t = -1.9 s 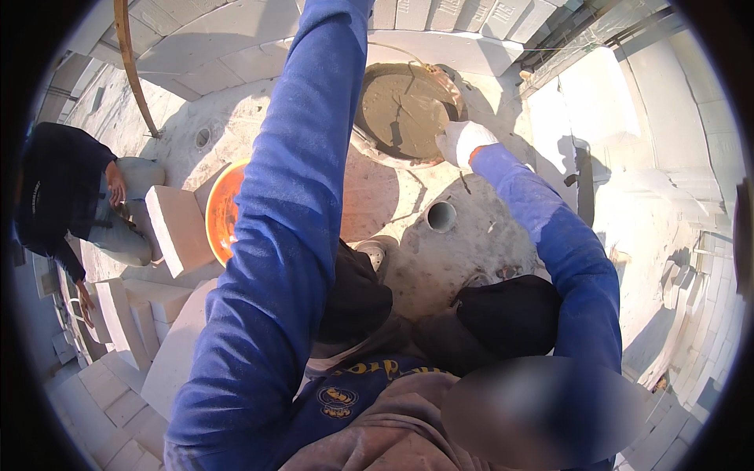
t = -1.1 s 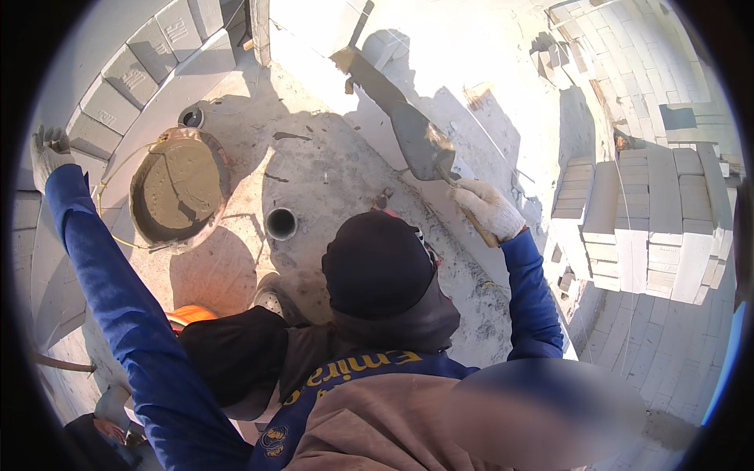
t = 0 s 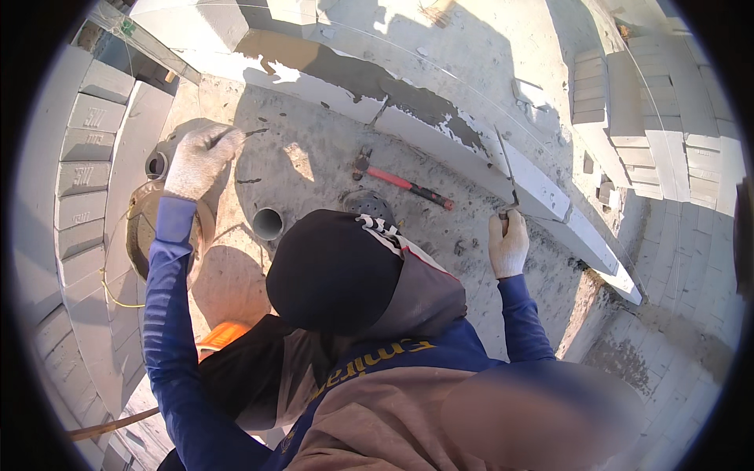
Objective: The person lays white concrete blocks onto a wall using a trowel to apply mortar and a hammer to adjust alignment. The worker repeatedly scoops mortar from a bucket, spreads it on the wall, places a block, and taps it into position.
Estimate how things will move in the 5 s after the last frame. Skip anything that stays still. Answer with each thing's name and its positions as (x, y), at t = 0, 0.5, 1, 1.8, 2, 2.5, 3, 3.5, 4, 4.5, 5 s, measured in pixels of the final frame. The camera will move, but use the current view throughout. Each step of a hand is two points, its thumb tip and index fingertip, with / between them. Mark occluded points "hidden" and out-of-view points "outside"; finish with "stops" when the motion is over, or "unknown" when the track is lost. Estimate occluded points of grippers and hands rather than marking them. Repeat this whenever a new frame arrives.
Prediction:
mortar trowel with wooden handle: (510, 188) (436, 133) (498, 205) (485, 171) (508, 196) (486, 219) (197, 161) (197, 234) (200, 202) (255, 74) (232, 77)
red-handled hammer: (401, 183) (399, 188) (345, 174) (337, 188) stops
left hand: (234, 138)/(234, 134) (374, 184)/(380, 177) (303, 193)/(309, 183) (291, 175)/(287, 155) (252, 191)/(251, 167) (211, 236)/(205, 203) (283, 336)/(256, 306) (280, 359)/(250, 323) (280, 361)/(249, 326) (275, 338)/(252, 305) (270, 331)/(242, 300)
right hand: (496, 220)/(502, 218) (437, 159)/(424, 167) (507, 232)/(492, 237) (496, 192)/(485, 204) (522, 218)/(508, 228) (498, 250)/(487, 258) (236, 167)/(231, 145) (185, 201)/(183, 198) (230, 211)/(236, 203) (254, 118)/(262, 100) (226, 113)/(238, 95)

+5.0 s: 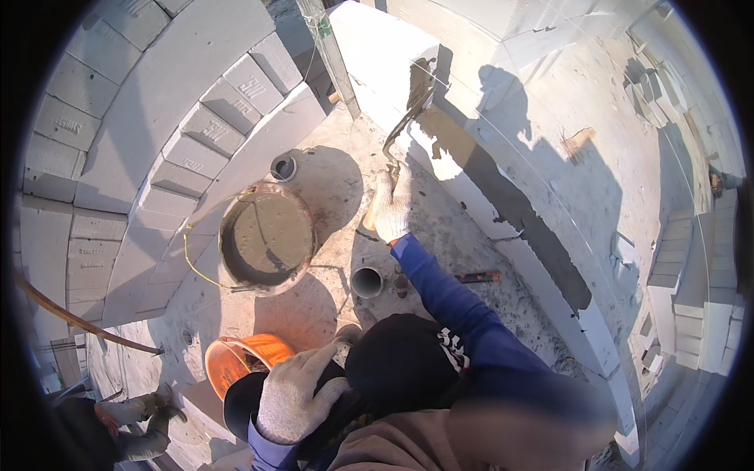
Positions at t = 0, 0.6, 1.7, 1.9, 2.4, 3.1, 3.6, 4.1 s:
mortar trowel with wooden handle: (395, 139) (392, 113) (397, 115) (374, 143) (365, 164) (296, 227) (304, 226) (211, 238)
left hand: (345, 385)/(331, 347) (344, 383)/(332, 346) (347, 392)/(332, 353) (345, 391)/(330, 353) (349, 394)/(330, 354) (350, 351)/(340, 314) (342, 315)/(347, 294) (87, 403)/(100, 355)
right hand: (378, 171)/(392, 158) (379, 154)/(395, 138) (394, 133)/(388, 132) (373, 176)/(374, 169) (367, 183)/(367, 174) (340, 217)/(349, 202) (328, 215)/(322, 198) unknown

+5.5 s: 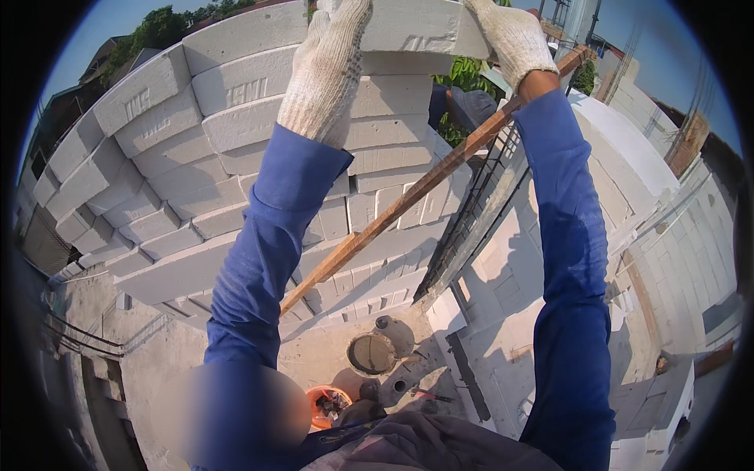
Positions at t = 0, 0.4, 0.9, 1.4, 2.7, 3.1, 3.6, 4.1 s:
white concrete block: (409, 26) (384, 36) (356, 50) (369, 249) (559, 413) (516, 379) (487, 370) (479, 366)
left hand: (359, 29)/(329, 12) (253, 29)/(284, 47) (269, 16)/(282, 18) (246, 315)/(210, 279) (404, 458)/(386, 456) outside outside outside
right hand: (457, 10)/(469, 20) (421, 40)/(397, 51) (454, 26)/(426, 25) (519, 145)/(505, 80) (563, 428)/(577, 409) (519, 394)/(531, 380) (487, 384)/(503, 366) (480, 381)/(497, 362)

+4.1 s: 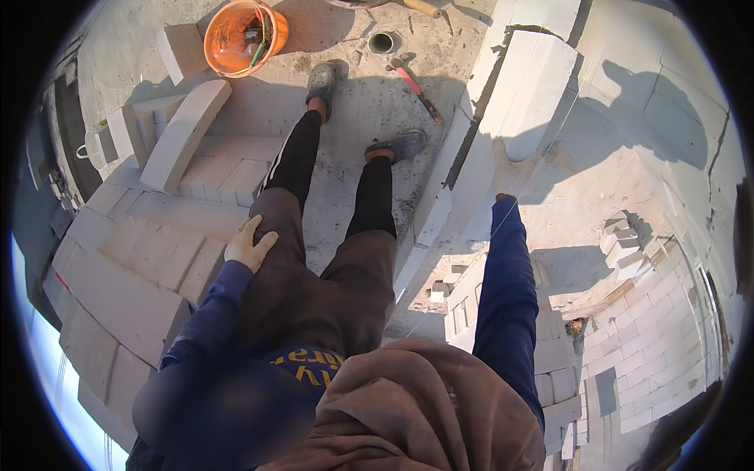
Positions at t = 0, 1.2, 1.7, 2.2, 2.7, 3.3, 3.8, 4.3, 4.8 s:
red-handled hammer: (413, 89) (413, 89) (413, 89) (413, 89) (413, 89) (413, 89) (412, 86) (398, 107) (538, 141)
left hand: (273, 236)/(257, 217) (275, 237)/(257, 218) (273, 235)/(257, 216) (273, 237)/(256, 216) (272, 235)/(255, 214) (272, 234)/(251, 203) (264, 219)/(243, 178) (270, 208)/(260, 164) (483, 127)/(508, 134)
right hand: (495, 138)/(542, 143) (488, 129)/(531, 139) (489, 125)/(531, 134) (487, 127)/(529, 137) (485, 127)/(530, 139) (592, 245)/(591, 233) (412, 103)/(423, 100) (377, 128)/(383, 132) (498, 161)/(500, 157)

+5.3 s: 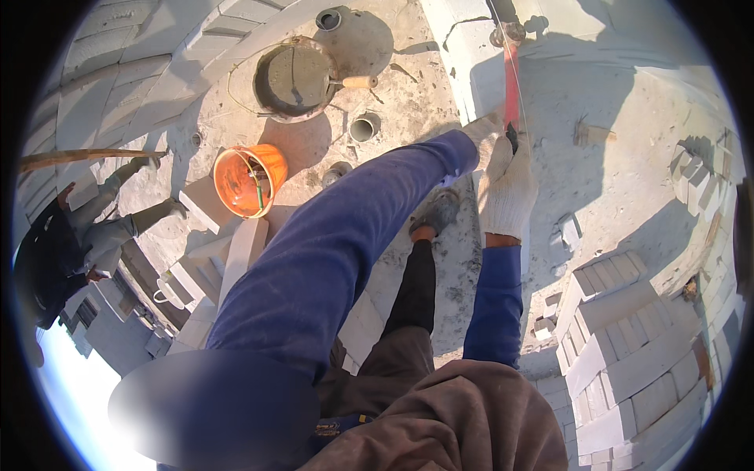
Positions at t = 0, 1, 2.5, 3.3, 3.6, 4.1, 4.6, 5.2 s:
red-handled hammer: (511, 85) (506, 268) (398, 153) (437, 92) (406, 154) (471, 267) (464, 233) (467, 293)
left hand: (487, 159)/(509, 148) (483, 138)/(530, 150) (499, 177)/(521, 173) (501, 183)/(523, 179) (505, 178)/(526, 176) (482, 136)/(515, 142) (455, 133)/(496, 134) (453, 123)/(496, 130)
right hand: (499, 140)/(511, 145) (480, 296)/(467, 297) (406, 223)/(418, 205) (430, 170)/(442, 153) (402, 230)/(416, 212) (452, 297)/(456, 294) (452, 275)/(455, 272) (459, 294)/(448, 289)

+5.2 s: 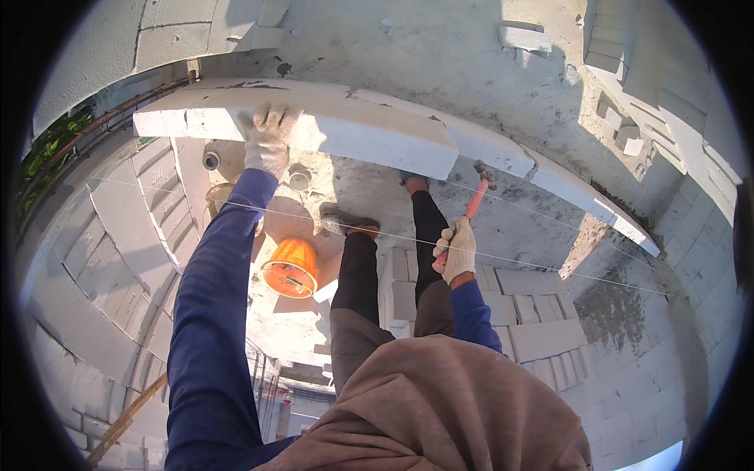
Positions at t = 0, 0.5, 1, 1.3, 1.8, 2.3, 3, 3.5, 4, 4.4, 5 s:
mortar trowel with wooden handle: (244, 188) (244, 188) (244, 188) (244, 188) (244, 188) (244, 188) (244, 188) (244, 188) (256, 201) (239, 202) (237, 220)
red-handled hammer: (474, 206) (467, 220) (507, 196) (407, 78) (385, 81) (377, 78) (330, 214) (360, 210) stops
left hand: (282, 144)/(299, 107) (294, 139)/(299, 109) (371, 136)/(378, 108) (348, 129)/(357, 114) (352, 136)/(368, 115) (368, 128)/(382, 113) (399, 330)/(372, 313) (389, 328)/(374, 314) (407, 315)/(389, 302) (385, 323)/(373, 307) (380, 320)/(369, 307)
right hand: (458, 218)/(448, 222) (462, 247)/(458, 255) (538, 290)/(529, 253) (431, 100)/(437, 103) (408, 99)/(415, 100) (391, 95)/(400, 93) (352, 242)/(359, 235) (295, 205)/(280, 184) (268, 199)/(271, 187) (249, 200)/(252, 182) (249, 216)/(262, 213)

